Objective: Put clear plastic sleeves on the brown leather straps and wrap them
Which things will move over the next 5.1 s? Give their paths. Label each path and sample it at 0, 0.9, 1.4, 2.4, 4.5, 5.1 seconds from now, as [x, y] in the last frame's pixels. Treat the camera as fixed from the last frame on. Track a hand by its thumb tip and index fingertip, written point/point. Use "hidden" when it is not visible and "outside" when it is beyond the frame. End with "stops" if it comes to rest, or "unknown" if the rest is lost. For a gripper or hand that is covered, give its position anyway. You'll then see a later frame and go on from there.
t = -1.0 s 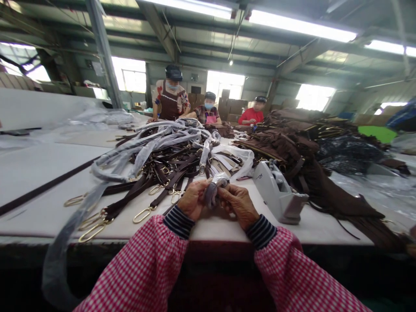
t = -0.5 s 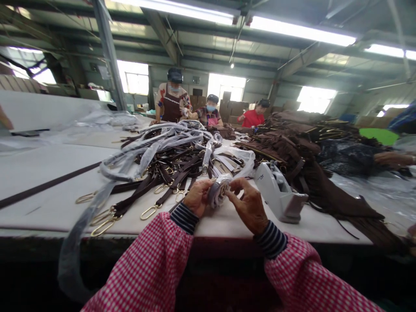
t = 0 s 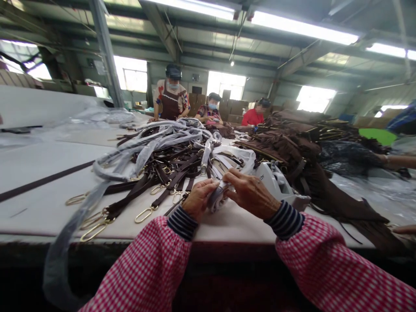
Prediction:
coiled brown strap in clear sleeve: [218, 196] [255, 279] hidden hidden hidden hidden
long brown strap in clear sleeve: [206, 154] [206, 154] [206, 154] [205, 155] [236, 244] [213, 218]
right hand: [225, 189]/[224, 185] [271, 284]/[282, 273] [232, 295]/[248, 273] [209, 183]/[209, 185] outside/[267, 293] [263, 286]/[260, 298]

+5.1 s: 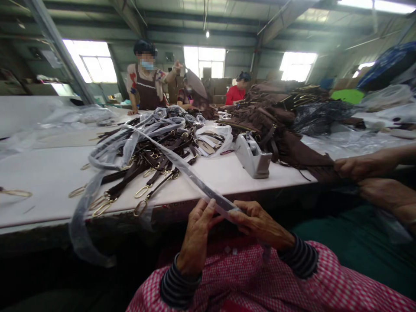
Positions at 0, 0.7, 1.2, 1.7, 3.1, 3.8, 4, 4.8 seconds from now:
long brown strap in clear sleeve: [198, 184] [175, 183] [191, 211] [180, 278] [216, 271] [221, 253] [224, 252] [229, 251]
left hand: [215, 199]/[221, 196] [181, 169]/[194, 171] [266, 290]/[263, 297] [209, 244]/[216, 226] [219, 258]/[225, 256] [218, 259]/[221, 279] [219, 262]/[222, 281] [223, 290]/[225, 272]
right hand: [230, 210]/[231, 220] [240, 227]/[239, 230] [226, 240]/[219, 257] [236, 253]/[239, 261] [230, 244]/[216, 241] [237, 227]/[223, 222] [240, 222]/[226, 217] [253, 227]/[238, 221]

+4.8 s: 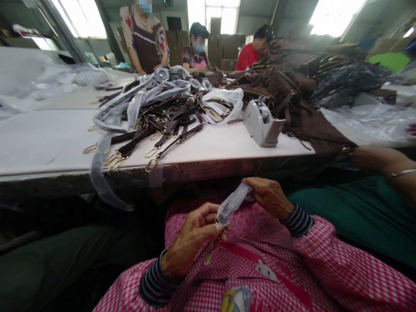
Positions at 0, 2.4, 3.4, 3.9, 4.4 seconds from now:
long brown strap in clear sleeve: [231, 205] [219, 202] [226, 223] [229, 222] [224, 223]
left hand: [226, 226]/[228, 216] [218, 201]/[217, 205] [214, 231]/[216, 239] [228, 220]/[232, 224] [218, 219]/[221, 240]
right hand: [254, 189]/[241, 184] [228, 209]/[219, 194] [231, 212]/[226, 213] [227, 208]/[229, 209] [232, 214]/[222, 206]

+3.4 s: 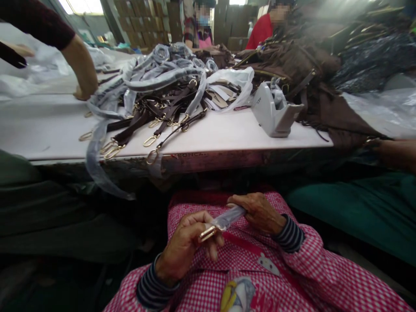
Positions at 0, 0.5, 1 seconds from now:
left hand: [214, 226]/[216, 235] [229, 215]/[234, 219] [219, 214]/[222, 234]
right hand: [233, 205]/[228, 207] [229, 202]/[231, 203] [234, 208]/[224, 199]

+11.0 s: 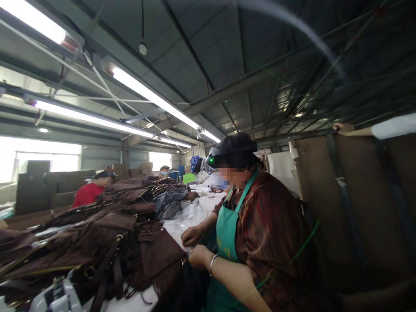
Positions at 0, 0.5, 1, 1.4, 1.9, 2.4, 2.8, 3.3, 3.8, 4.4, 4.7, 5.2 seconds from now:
right hand: [183, 272]/[193, 272] [167, 277]/[170, 286] unknown

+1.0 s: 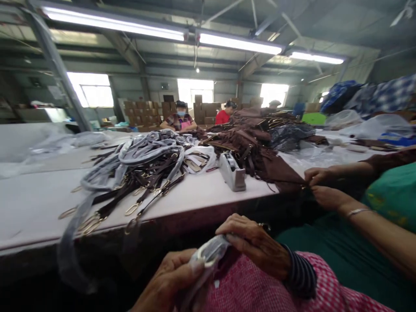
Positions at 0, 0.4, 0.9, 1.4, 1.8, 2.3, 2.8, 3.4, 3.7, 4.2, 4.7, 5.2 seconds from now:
long brown strap in clear sleeve: [208, 258] [194, 201] [200, 175] [204, 178] [201, 185] [211, 183] [206, 184] [202, 186] [204, 189] [199, 191] stops
left hand: [206, 257]/[209, 286] [187, 178]/[199, 190] [201, 188]/[206, 172] [201, 193]/[205, 181] [201, 199]/[204, 192] [208, 190]/[210, 192] [205, 186]/[204, 189] [199, 194]/[202, 190] [203, 197]/[202, 194] [194, 198]/[200, 187] [197, 200]/[201, 195] [199, 203]/[200, 199]
right hand: [228, 234]/[216, 238] [205, 191]/[200, 201] [197, 186]/[193, 196] [200, 193]/[199, 198] [203, 194]/[203, 194] [211, 190]/[209, 183] [208, 192]/[208, 191] [208, 191]/[209, 191] [210, 191]/[207, 190] [208, 196]/[200, 192] [207, 195]/[202, 192] [211, 196]/[200, 192]

